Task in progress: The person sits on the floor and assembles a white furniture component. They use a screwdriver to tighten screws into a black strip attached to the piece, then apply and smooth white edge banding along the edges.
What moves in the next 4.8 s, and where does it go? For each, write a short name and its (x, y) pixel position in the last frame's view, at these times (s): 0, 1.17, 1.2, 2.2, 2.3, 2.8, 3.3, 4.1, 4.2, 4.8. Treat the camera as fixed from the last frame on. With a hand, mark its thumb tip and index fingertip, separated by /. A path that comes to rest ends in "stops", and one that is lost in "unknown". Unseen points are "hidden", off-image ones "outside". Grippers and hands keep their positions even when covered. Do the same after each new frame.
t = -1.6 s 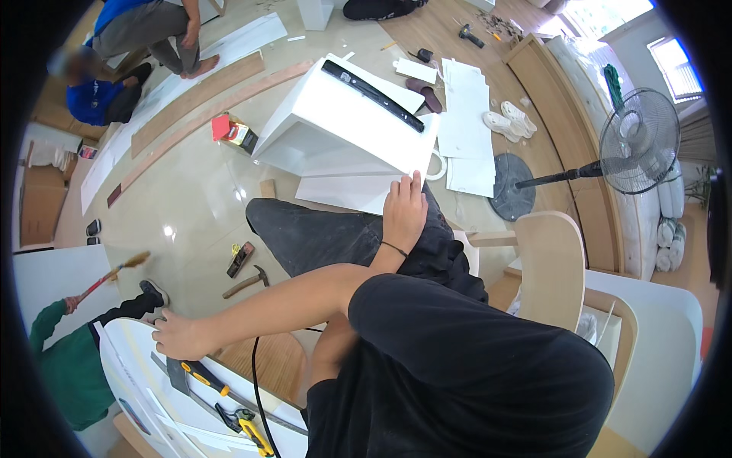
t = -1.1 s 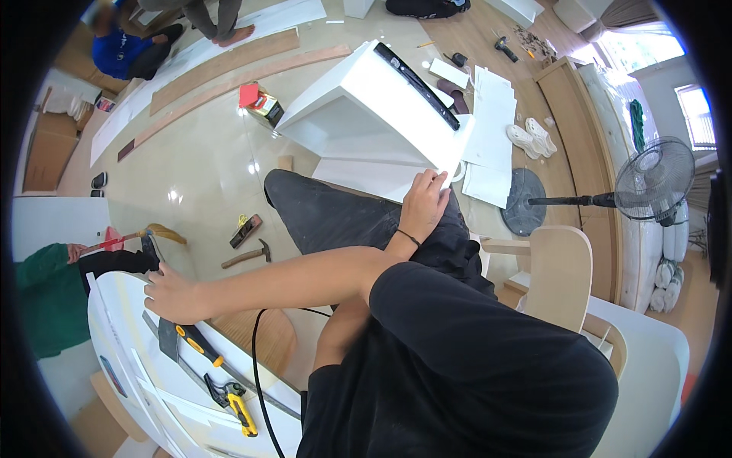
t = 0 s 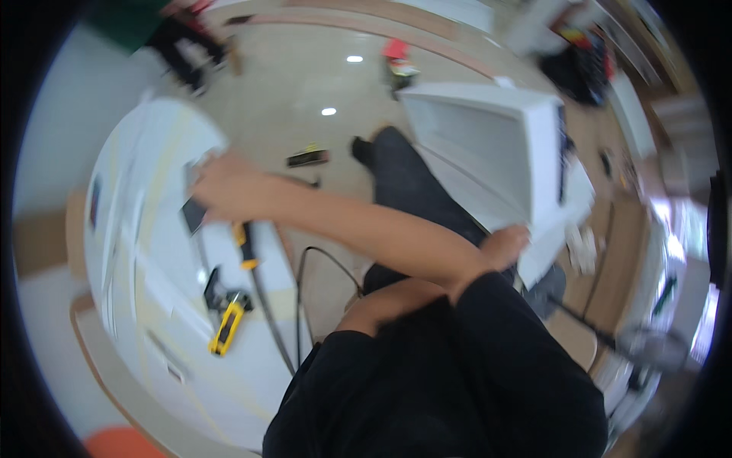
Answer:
dark sandpaper piece: (194, 212) (568, 212) (566, 212) (544, 231) (554, 222) (541, 227) (523, 246) (539, 234) (532, 236) (513, 249)
left hand: (527, 245)/(523, 242) (502, 261)/(530, 238) (502, 261)/(530, 238) (501, 253)/(527, 235) (501, 253)/(526, 237) (495, 250)/(511, 218) stops
right hand: (210, 218)/(211, 198) (565, 233)/(564, 207) (564, 234)/(563, 208) (550, 247)/(545, 217) (552, 246)/(551, 215) (543, 252)/(540, 220) (532, 256)/(526, 227) (538, 261)/(533, 230) (533, 260)/(530, 229) (521, 264)/(513, 235)

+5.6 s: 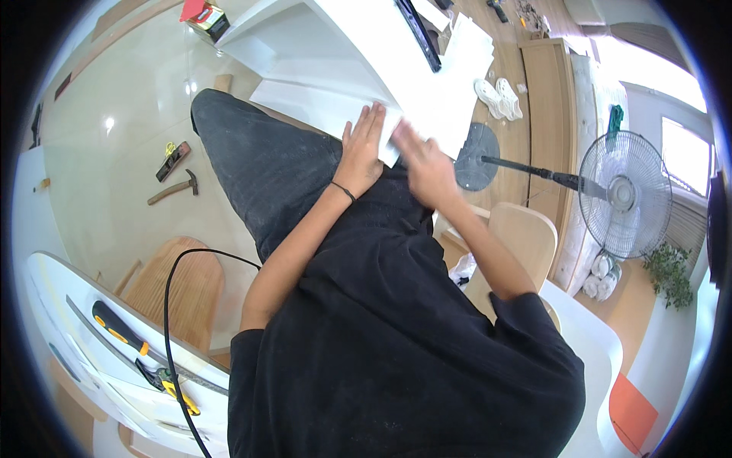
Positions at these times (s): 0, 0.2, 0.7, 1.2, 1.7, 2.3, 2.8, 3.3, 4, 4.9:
white drawer with black slide rail: (339, 57) (340, 56) (343, 51) (348, 50) (363, 42) (360, 41) (376, 42) (366, 39) (372, 37) (381, 36)
dark sandpaper piece: (398, 144) (394, 159) (422, 105) (480, 61) (459, 89) (448, 73) (424, 95) (426, 80) (433, 78) (423, 88)
left hand: (376, 155)/(380, 106) (376, 154)/(380, 106) (371, 153)/(380, 106) (378, 157)/(379, 111) (418, 120)/(420, 92) (419, 97)/(419, 77) (411, 83)/(423, 71) (397, 81)/(417, 65) (393, 77)/(414, 62) (393, 90)/(395, 69)
right hand: (414, 160)/(396, 127) (409, 165)/(382, 137) (448, 126)/(416, 96) (489, 84)/(481, 51) (447, 82)/(449, 80) (447, 73)/(443, 63) (415, 108)/(436, 90) (419, 89)/(440, 74) (426, 84)/(444, 70) (428, 93)/(421, 83)

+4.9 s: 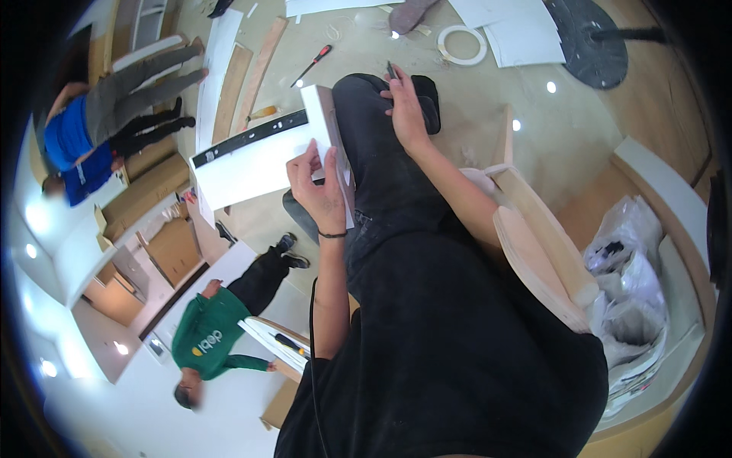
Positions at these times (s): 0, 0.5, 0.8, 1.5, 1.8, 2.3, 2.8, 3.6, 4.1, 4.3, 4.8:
white drawer with black slide rail: (265, 160) (276, 156) (283, 153) (291, 156) (291, 157) (292, 158) (302, 157) (305, 110) (303, 137) (294, 146) (295, 136)
dark sandpaper piece: (392, 73) (367, 84) (363, 86) (367, 98) (368, 98) (368, 97) (380, 98) (327, 386) (332, 374) stops
left hand: (330, 151)/(313, 140) (342, 130)/(331, 118) (345, 132)/(335, 122) (351, 129)/(342, 121) (349, 129)/(344, 125) (350, 132)/(345, 126) (358, 136)/(339, 107) (363, 78)/(351, 66) (380, 112)/(359, 94) (381, 131)/(351, 111) (379, 120)/(345, 96)
right hand: (393, 81)/(393, 64) (358, 95)/(349, 69) (340, 89)/(335, 69) (348, 90)/(351, 69) (355, 90)/(354, 70) (355, 90)/(355, 70) (366, 89)/(364, 65) (346, 384)/(333, 390) (339, 359)/(341, 361) (337, 357)/(343, 362) (343, 368)/(338, 363)

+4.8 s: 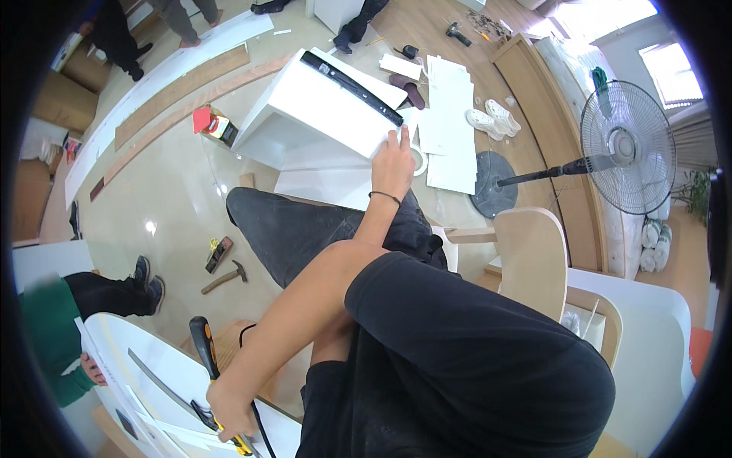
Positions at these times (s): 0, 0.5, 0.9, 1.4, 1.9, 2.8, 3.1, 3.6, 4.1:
white drawer with black slide rail: (326, 128) (338, 127) (333, 123) (332, 125) (333, 134) (332, 157) (332, 157) (333, 151) (333, 147)
metal file with black and yellow handle: (220, 387) (235, 394) (321, 239) (489, 155) (458, 154) (444, 132) (444, 136) (444, 137) (453, 143)
left hand: (408, 157)/(403, 128) (391, 196)/(387, 170) (404, 159)/(396, 131) (405, 140)/(403, 117) (410, 165)/(403, 141) (419, 172)/(415, 146) stops
right hand: (248, 431)/(233, 426) (242, 448)/(229, 436) (244, 294)/(229, 279) (480, 145)/(470, 137) (442, 160)/(440, 136) (435, 147)/(444, 147) stops

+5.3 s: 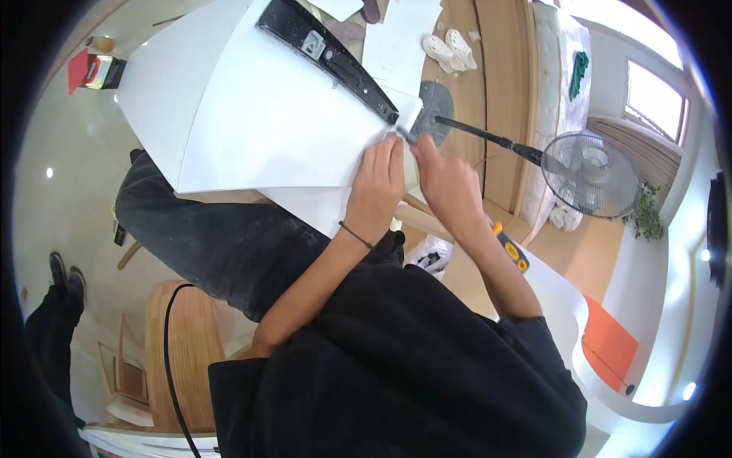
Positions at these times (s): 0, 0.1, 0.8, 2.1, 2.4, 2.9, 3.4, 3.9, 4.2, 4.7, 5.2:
white drawer with black slide rail: (272, 109) (271, 108) (276, 95) (276, 99) (276, 92) (281, 94) (279, 92) (276, 88) (272, 86) (270, 92) (269, 94)
metal file with black and yellow handle: (463, 195) (464, 195) (464, 184) (456, 189) (446, 175) (438, 183) (441, 189) (456, 182) (468, 172) (468, 167) (467, 164)
left hand: (393, 170)/(395, 139) (392, 169)/(395, 138) (392, 161)/(395, 130) (383, 158)/(395, 132) stops
right hand: (413, 148)/(426, 148) (413, 150)/(425, 150) (414, 137)/(427, 138) (411, 136)/(420, 137) (403, 131)/(411, 131) (396, 136)/(407, 136) (395, 142)/(406, 138) (403, 133)/(413, 130) (414, 130)/(423, 125) stops

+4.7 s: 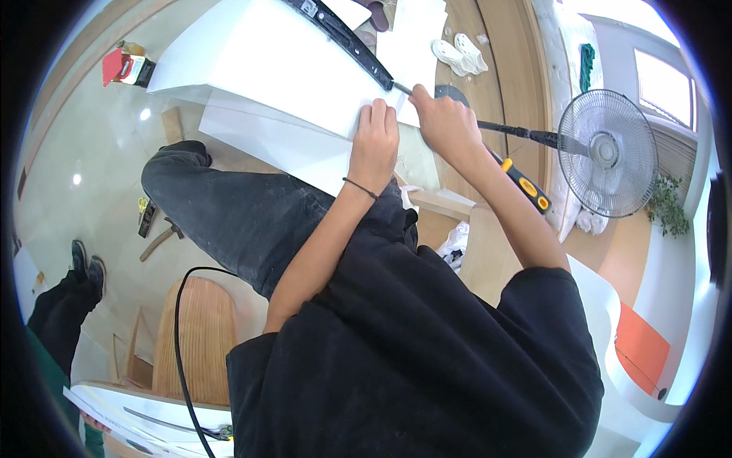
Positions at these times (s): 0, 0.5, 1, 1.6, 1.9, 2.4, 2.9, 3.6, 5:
metal file with black and yellow handle: (472, 139) (471, 136) (486, 150) (457, 173) (454, 152) (455, 145) (461, 151) (467, 147) (477, 144)
left hand: (388, 133)/(391, 115) (389, 129)/(390, 116) (388, 127)/(390, 113) (391, 118)/(388, 95) (390, 121)/(391, 94) (395, 126)/(397, 100) (393, 128)/(397, 104) (394, 122)/(396, 103) (395, 122)/(386, 107)
right hand: (412, 107)/(422, 104) (412, 105)/(422, 103) (429, 113)/(439, 115) (442, 116)/(437, 119) (417, 110)/(422, 115) (412, 115)/(422, 115) (413, 118)/(423, 116) (417, 116)/(427, 117) (421, 114)/(429, 112)

